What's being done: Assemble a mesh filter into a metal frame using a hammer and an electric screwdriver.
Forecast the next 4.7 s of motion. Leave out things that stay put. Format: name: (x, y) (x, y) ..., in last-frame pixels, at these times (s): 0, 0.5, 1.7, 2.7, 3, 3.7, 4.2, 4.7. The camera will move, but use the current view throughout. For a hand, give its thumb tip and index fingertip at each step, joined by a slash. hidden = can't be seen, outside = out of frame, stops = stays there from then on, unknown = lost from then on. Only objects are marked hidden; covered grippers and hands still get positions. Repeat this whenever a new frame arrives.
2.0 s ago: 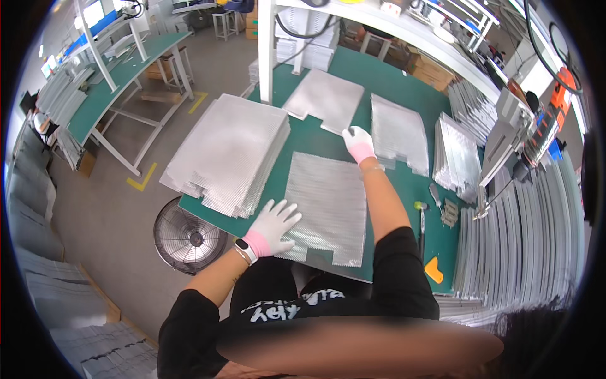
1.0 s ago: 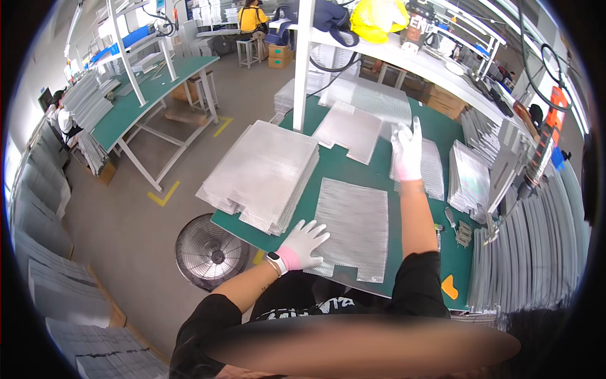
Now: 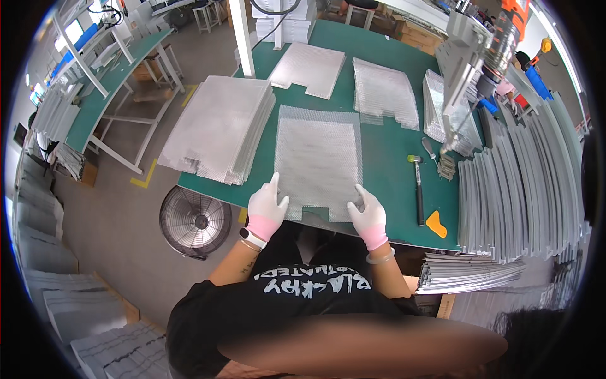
coarse metal mesh sheet: (447, 114) (447, 114) (423, 106) (328, 117) (318, 136) (317, 167) stops
left hand: (286, 198)/(274, 173) (286, 199)/(276, 178) (280, 199)/(269, 173) (321, 188)/(329, 166) (286, 196)/(285, 172) (294, 201)/(281, 179) (294, 200)/(281, 179) (293, 201)/(289, 175)
right hand: (351, 204)/(358, 186) (348, 204)/(356, 188) (420, 131)/(430, 135) (344, 191)/(380, 159) (368, 193)/(400, 164) (348, 197)/(368, 172) (347, 195)/(357, 179) (436, 157)/(441, 150)

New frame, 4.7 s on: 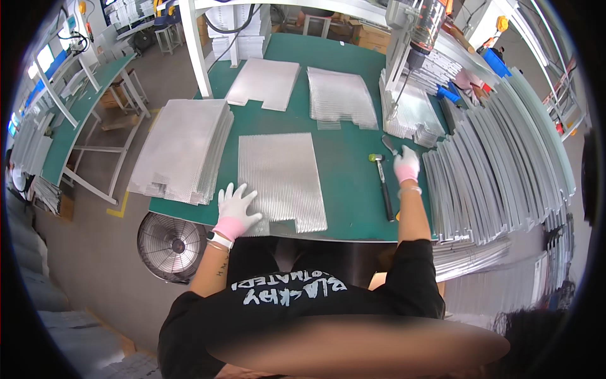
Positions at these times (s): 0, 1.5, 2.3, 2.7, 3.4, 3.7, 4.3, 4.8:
stack of notched metal mesh sheets: (280, 180) (282, 191) (281, 194) (280, 194) (280, 195) (282, 193) (287, 209) (290, 207)
gray plastic latch: hidden (291, 248) (291, 250) (290, 249) (291, 248) (296, 246) (318, 254) (313, 254)
left hand: (260, 215)/(254, 190) (270, 243)/(277, 245) (271, 247)/(279, 249) (285, 249)/(290, 256) (281, 248)/(290, 250) (295, 254)/(304, 252) (311, 245)/(311, 219) (309, 240)/(312, 220)
right hand: (399, 153)/(403, 146) (296, 249)/(294, 249) (295, 250)/(293, 251) (297, 247)/(297, 249) (310, 239)/(307, 247) (293, 255)/(291, 256) (324, 245)/(317, 245) (324, 238)/(315, 240)

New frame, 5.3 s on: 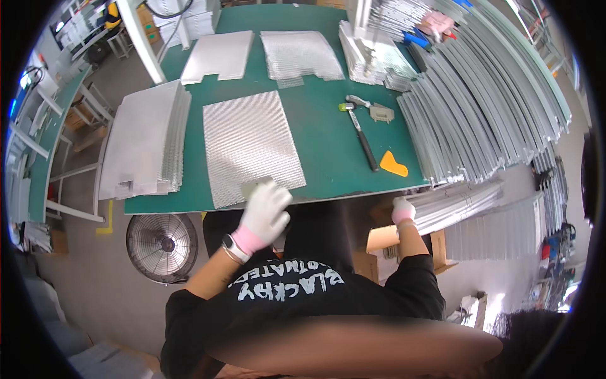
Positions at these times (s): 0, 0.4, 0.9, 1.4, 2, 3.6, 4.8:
stack of notched metal mesh sheets: (252, 147) (249, 146) (249, 146) (249, 146) (249, 146) (249, 164) (239, 130)
gray plastic latch: (256, 188) (258, 188) (258, 188) (258, 188) (258, 188) (235, 210) (243, 167)
bendable metal frame strip: (445, 207) (421, 198) (308, 210) (316, 272) (317, 230) (304, 228) (315, 220)
left hand: (286, 215)/(288, 198) (292, 251)/(296, 238) (246, 214)/(270, 208) (188, 224)/(209, 235) (236, 217)/(213, 197) (273, 223)/(279, 213) (281, 154)/(289, 154)
right hand: (397, 207)/(396, 205) (368, 215)/(368, 215) (305, 235)/(295, 232) (477, 197)/(467, 208) (326, 131)/(320, 138) (285, 195)/(284, 183) (300, 180)/(299, 160)

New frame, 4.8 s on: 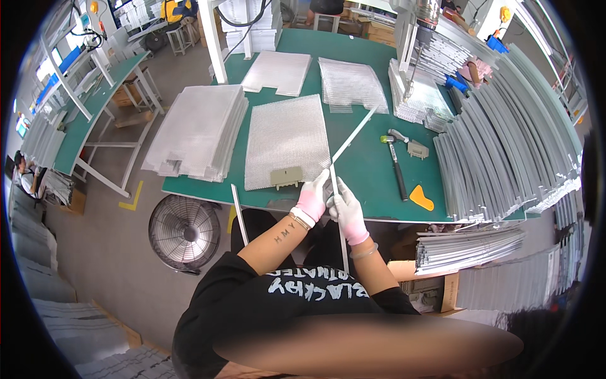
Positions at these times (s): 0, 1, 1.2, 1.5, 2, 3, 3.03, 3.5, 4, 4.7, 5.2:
stack of notched metal mesh sheets: (288, 142) (285, 144) (286, 143) (286, 147) (281, 149) (294, 106) (292, 101) (314, 18) (323, 33) (315, 106) (310, 160)
gray plastic latch: (286, 176) (284, 176) (286, 175) (288, 179) (285, 181) (303, 192) (301, 190) (301, 118) (313, 120) (303, 169) (301, 191)
bendable metal frame strip: (342, 237) (339, 236) (338, 235) (347, 233) (344, 225) (354, 227) (354, 225) (356, 175) (357, 169) (360, 174) (373, 169)
left hand: (322, 171)/(329, 173) (321, 172)/(328, 174) (321, 169)/(329, 173) (329, 180)/(333, 179) (235, 184)/(236, 175) (238, 202)/(234, 188) (236, 200)/(232, 185) (235, 112)/(241, 92) (264, 124)/(262, 113) (250, 129)/(249, 111) (260, 173)/(261, 161)
right hand: (336, 197)/(338, 180) (333, 199)/(337, 182) (332, 200)/(335, 182) (333, 172)/(331, 163) (323, 175)/(325, 175) (356, 186)/(354, 171) (356, 184)/(353, 169) (361, 121)/(373, 132) (365, 126)/(370, 128) (369, 134)/(374, 139) (356, 171)/(356, 161)

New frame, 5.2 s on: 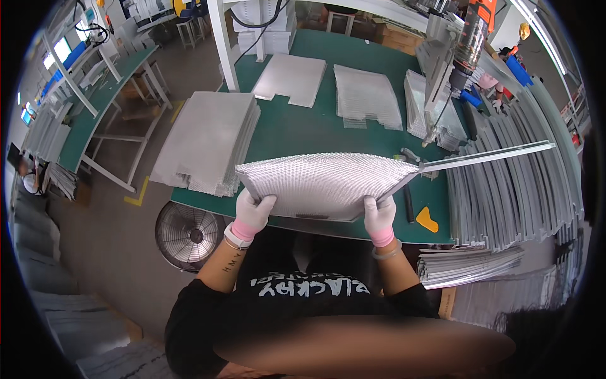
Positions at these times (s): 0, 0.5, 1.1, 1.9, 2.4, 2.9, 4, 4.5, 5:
stack of notched metal mesh sheets: (322, 185) (318, 183) (314, 272) (325, 197) (316, 255) (309, 266) (306, 268) (322, 188) (321, 195)
bendable metal frame strip: (383, 196) (375, 204) (372, 246) (395, 192) (371, 232) (369, 246) (366, 247) (376, 199) (384, 196)
left hand: (271, 194)/(272, 181) (254, 175)/(256, 165) (297, 250)/(312, 226) (240, 218)/(263, 206) (262, 258)/(276, 252) (263, 222)/(275, 216) (340, 218)/(344, 214) (248, 190)/(249, 183) (264, 196)/(259, 193)
right hand: (366, 195)/(367, 185) (391, 168)/(386, 160) (380, 308)/(386, 296) (394, 193)/(389, 192) (382, 286)/(385, 278) (378, 298)/(380, 290) (371, 300)/(373, 293) (383, 178)/(379, 175) (392, 194)/(413, 176)

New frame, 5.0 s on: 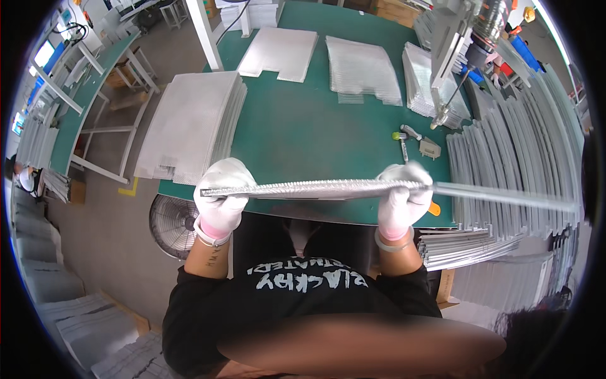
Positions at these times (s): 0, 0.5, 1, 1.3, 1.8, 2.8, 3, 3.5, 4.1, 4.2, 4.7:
stack of notched metal mesh sheets: (312, 189) (301, 176) (296, 188) (289, 190) (289, 181) (289, 182) (289, 183) (289, 184) (278, 191) (276, 187) (303, 175)
gray plastic latch: (300, 205) (293, 208) (291, 219) (286, 218) (283, 215) (282, 217) (283, 219) (283, 219) (279, 218) (279, 218) (297, 204)
bendable metal frame strip: (383, 189) (369, 188) (356, 204) (349, 210) (349, 206) (353, 205) (353, 205) (353, 204) (342, 212) (341, 210) (373, 182)
left hand: (250, 194)/(244, 189) (246, 163)/(243, 156) (252, 162)/(254, 156) (247, 161)/(240, 142) (253, 137)/(220, 120) (231, 136)/(216, 116) (229, 140)/(213, 121) (231, 138)/(215, 120) (240, 156)/(218, 141) (241, 156)/(222, 142) (223, 158)/(201, 141)
right hand: (392, 186)/(415, 164) (385, 161)/(381, 139) (362, 167)/(331, 155) (329, 167)/(295, 156) (327, 148)/(285, 135) (309, 144)/(271, 125) (291, 147)/(251, 119) (291, 148)/(251, 128) (301, 161)/(261, 139) (326, 157)/(296, 132) (419, 212)/(428, 198)

